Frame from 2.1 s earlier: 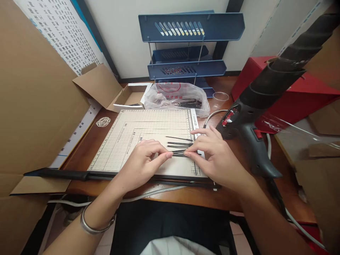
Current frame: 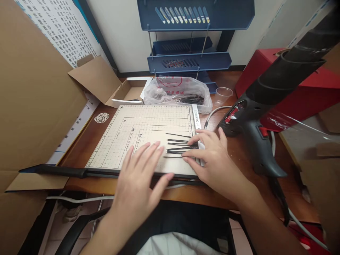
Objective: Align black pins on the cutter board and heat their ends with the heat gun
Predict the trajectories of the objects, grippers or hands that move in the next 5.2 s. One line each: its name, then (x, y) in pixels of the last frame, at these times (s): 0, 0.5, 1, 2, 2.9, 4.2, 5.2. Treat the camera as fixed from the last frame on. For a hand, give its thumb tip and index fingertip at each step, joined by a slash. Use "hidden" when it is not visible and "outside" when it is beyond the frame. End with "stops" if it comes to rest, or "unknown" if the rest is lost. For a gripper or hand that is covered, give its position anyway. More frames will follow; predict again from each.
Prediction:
bunch of black pins: (180, 145) (181, 146) (183, 147) (191, 146) stops
left hand: (169, 172)/(166, 149) (195, 180)/(186, 153) (190, 170)/(179, 144) (212, 179)/(189, 137) (205, 174)/(190, 138) (211, 178)/(190, 137) (211, 178)/(192, 138)
right hand: (186, 156)/(185, 160) (195, 142)/(189, 139) (192, 137)/(189, 140) (195, 140)/(192, 141) (196, 146)/(192, 142) (199, 146)/(194, 141) (198, 145)/(195, 144)

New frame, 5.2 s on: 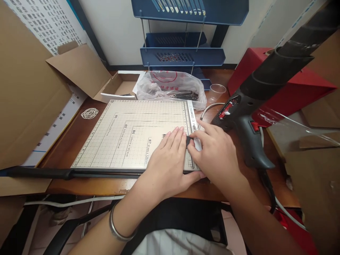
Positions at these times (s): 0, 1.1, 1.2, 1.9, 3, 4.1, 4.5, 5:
bunch of black pins: (188, 142) (171, 142) stops
left hand: (206, 173)/(187, 135) (162, 156)/(159, 131) (164, 153)/(163, 131) (163, 144)/(171, 133) (168, 158)/(170, 139) (169, 147)/(171, 133) (190, 159)/(182, 135) (174, 155)/(164, 135)
right hand: (194, 141)/(190, 140) (171, 153)/(177, 134) (171, 154)/(177, 134) (171, 155)/(176, 135) (172, 155)/(172, 136) (172, 155)/(173, 136) (174, 159)/(171, 137) (173, 155)/(174, 136)

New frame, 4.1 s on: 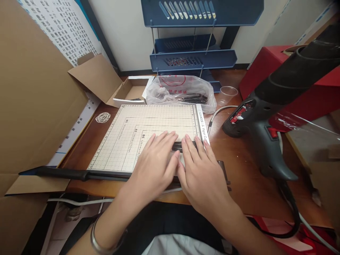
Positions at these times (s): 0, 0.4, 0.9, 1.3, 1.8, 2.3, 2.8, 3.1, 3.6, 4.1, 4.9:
bunch of black pins: (178, 147) (178, 147) (178, 147) (177, 147) (183, 147) (190, 148) (194, 148) (195, 148) stops
left hand: (178, 153)/(180, 138) (201, 166)/(191, 140) (183, 160)/(172, 139) (185, 164)/(171, 140) (208, 170)/(188, 137) (212, 177)/(190, 138) (215, 181)/(190, 142) (216, 185)/(191, 142) (217, 187)/(192, 142) (217, 186)/(192, 142) (212, 180)/(193, 138)
right hand: (181, 160)/(182, 140) (183, 164)/(179, 141) (182, 160)/(182, 141) (181, 161)/(182, 140) (179, 162)/(179, 139) (188, 159)/(191, 134) (198, 140)/(198, 143) (199, 141)/(199, 144) (200, 147)/(198, 143) (201, 139)/(199, 134) (258, 148)/(272, 126)

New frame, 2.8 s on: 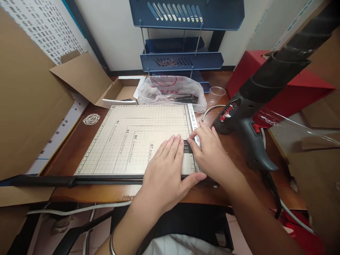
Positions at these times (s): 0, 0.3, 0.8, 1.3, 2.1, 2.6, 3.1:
black heat gun: (258, 90) (258, 90) (258, 90) (258, 90) (260, 91) (266, 86) (261, 87)
left hand: (206, 177)/(183, 141) (208, 181)/(184, 141) (209, 183)/(185, 141) (209, 182)/(184, 141) (204, 176)/(185, 137) (161, 147)/(162, 131) (160, 146)/(160, 137)
right hand: (190, 139)/(190, 142) (192, 139)/(191, 142) (192, 146)/(191, 142) (193, 137)/(191, 133) (244, 144)/(255, 123) (266, 105)/(227, 111) (263, 106)/(226, 99)

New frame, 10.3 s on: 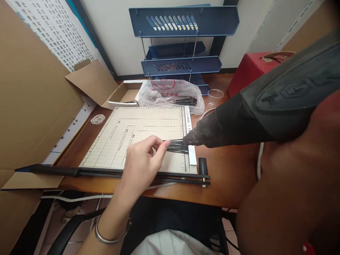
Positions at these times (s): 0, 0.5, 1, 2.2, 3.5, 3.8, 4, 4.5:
black heat gun: (282, 99) (282, 97) (277, 94) (276, 90) (275, 85) (274, 84) (273, 83) (278, 83)
left hand: (169, 143)/(165, 152) (162, 147)/(162, 133) (163, 151)/(163, 135) (162, 148)/(150, 159) (156, 138)/(157, 140) (168, 148)/(168, 138) (169, 150)/(168, 137) (163, 149)/(164, 139)
right hand: (316, 82)/(324, 56) (311, 80)/(335, 40) (279, 76)/(281, 50) (266, 76)/(269, 58) (255, 82)/(254, 77) unknown

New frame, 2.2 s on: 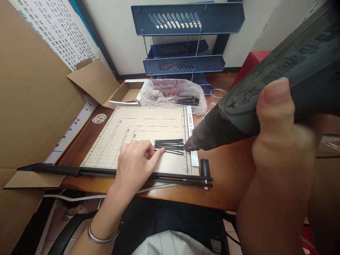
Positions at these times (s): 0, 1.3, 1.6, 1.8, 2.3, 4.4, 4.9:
black heat gun: (279, 92) (278, 87) (277, 85) (276, 84) (281, 84) (222, 78) (246, 89)
left hand: (161, 148)/(149, 159) (156, 139)/(157, 140) (168, 149)/(168, 138) (169, 150)/(168, 138) (163, 150)/(164, 140) (234, 150)/(227, 148) (163, 150)/(162, 139)
right hand: (268, 77)/(272, 58) (257, 84)/(257, 77) unknown

